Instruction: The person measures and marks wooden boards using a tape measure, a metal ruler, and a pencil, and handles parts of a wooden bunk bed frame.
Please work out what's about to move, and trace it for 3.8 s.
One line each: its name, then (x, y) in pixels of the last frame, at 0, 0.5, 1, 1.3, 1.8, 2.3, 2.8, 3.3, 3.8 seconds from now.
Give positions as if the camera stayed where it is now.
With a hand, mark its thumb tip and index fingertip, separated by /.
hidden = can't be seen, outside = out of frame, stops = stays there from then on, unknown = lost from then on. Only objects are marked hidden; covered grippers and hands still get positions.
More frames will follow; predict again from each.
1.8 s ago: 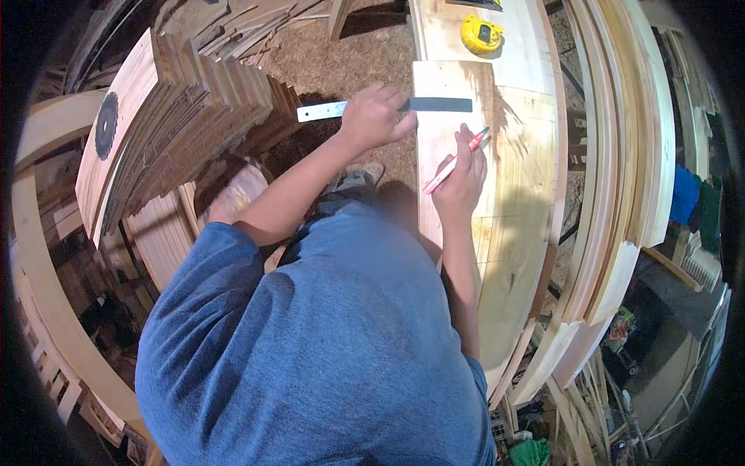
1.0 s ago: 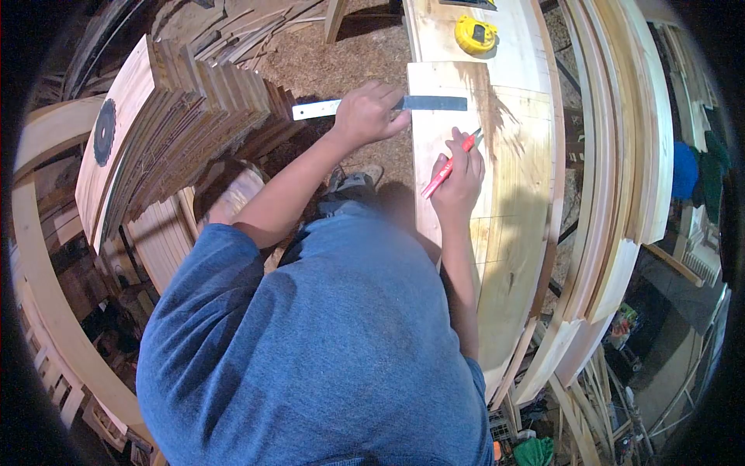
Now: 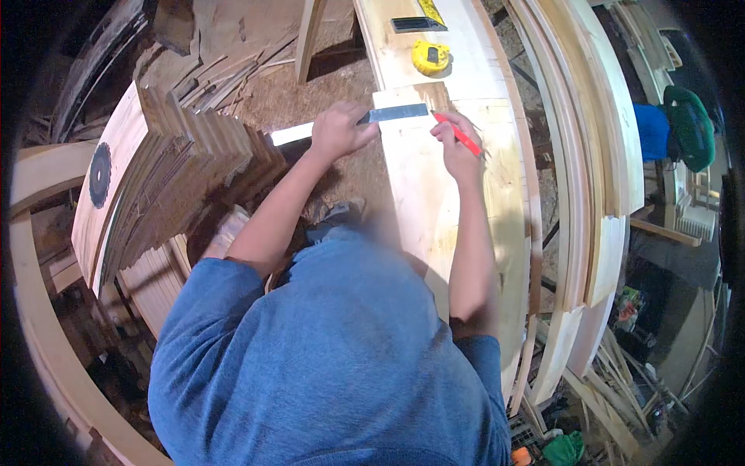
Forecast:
metal ruler: (349, 120) (350, 117) (348, 118) (350, 118) (353, 137) (356, 136) (351, 121) (354, 153) (358, 241)
red carpenter pencil: (458, 134) (453, 130) (455, 126) (455, 126) (459, 144) (458, 146) (454, 129) (476, 162) (488, 293)
left hand: (375, 125)/(365, 114) (374, 122)/(366, 109) (375, 123)/(366, 110) (377, 123)/(370, 109) (378, 141)/(372, 127) (376, 139)/(370, 127) (374, 126)/(369, 114) (380, 157)/(373, 143) (376, 241)/(365, 239)
right hand: (443, 124)/(441, 117) (437, 121)/(437, 113) (437, 117)/(435, 111) (438, 117)/(436, 111) (442, 133)/(439, 127) (441, 133)/(439, 128) (439, 119)/(437, 115) (465, 145)/(459, 135) (484, 279)/(480, 268)

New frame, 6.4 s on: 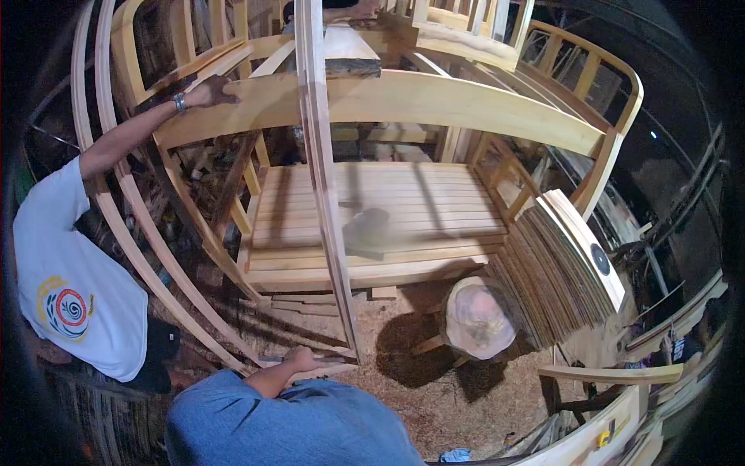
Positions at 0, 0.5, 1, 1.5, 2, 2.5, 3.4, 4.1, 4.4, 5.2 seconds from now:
metal ruler: hidden hidden (323, 356) (366, 350) (376, 439) (293, 465) (252, 456) (246, 453) stops

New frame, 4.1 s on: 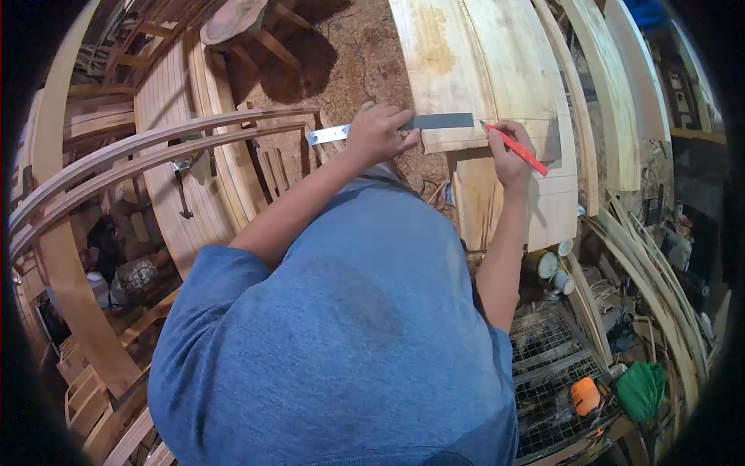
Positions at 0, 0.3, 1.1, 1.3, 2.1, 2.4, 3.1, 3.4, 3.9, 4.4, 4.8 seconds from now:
metal ruler: (390, 125) (390, 125) (392, 124) (392, 123) (392, 126) (393, 129) (392, 135) (396, 136) (397, 140) stops
red carpenter pencil: (516, 148) (512, 146) (509, 142) (510, 141) (514, 137) (515, 133) (517, 137) (518, 136) (519, 146) stops
left hand: (415, 132)/(412, 115) (416, 132)/(413, 116) (421, 127)/(416, 116) (423, 128)/(415, 120) (418, 135)/(418, 116) (419, 138)/(417, 118) (418, 141)/(416, 124) (419, 144)/(417, 127) (423, 147)/(419, 128) stops

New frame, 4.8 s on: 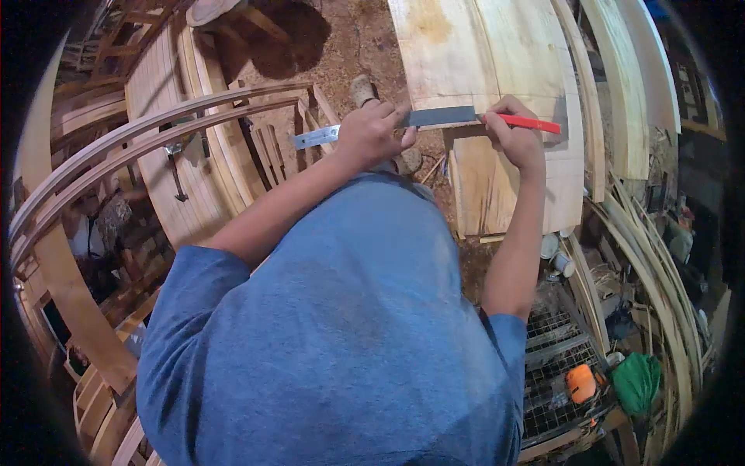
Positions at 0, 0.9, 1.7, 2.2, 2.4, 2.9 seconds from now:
metal ruler: (384, 123) (380, 103) (382, 114) (394, 62) (443, 28) (398, 20)
red carpenter pencil: (521, 122) (515, 114) (520, 119) (542, 115) (532, 86) (504, 10)
left hand: (411, 130)/(408, 110) (408, 106)/(404, 87) (409, 120)/(402, 105) (424, 72)/(412, 66) (459, 37)/(451, 30) (413, 11)/outside
right hand: (487, 116)/(492, 119) (483, 100)/(485, 98) (483, 113)/(491, 115) (526, 93)/(519, 97) (521, 85)/(527, 79) (497, 16)/(508, 18)

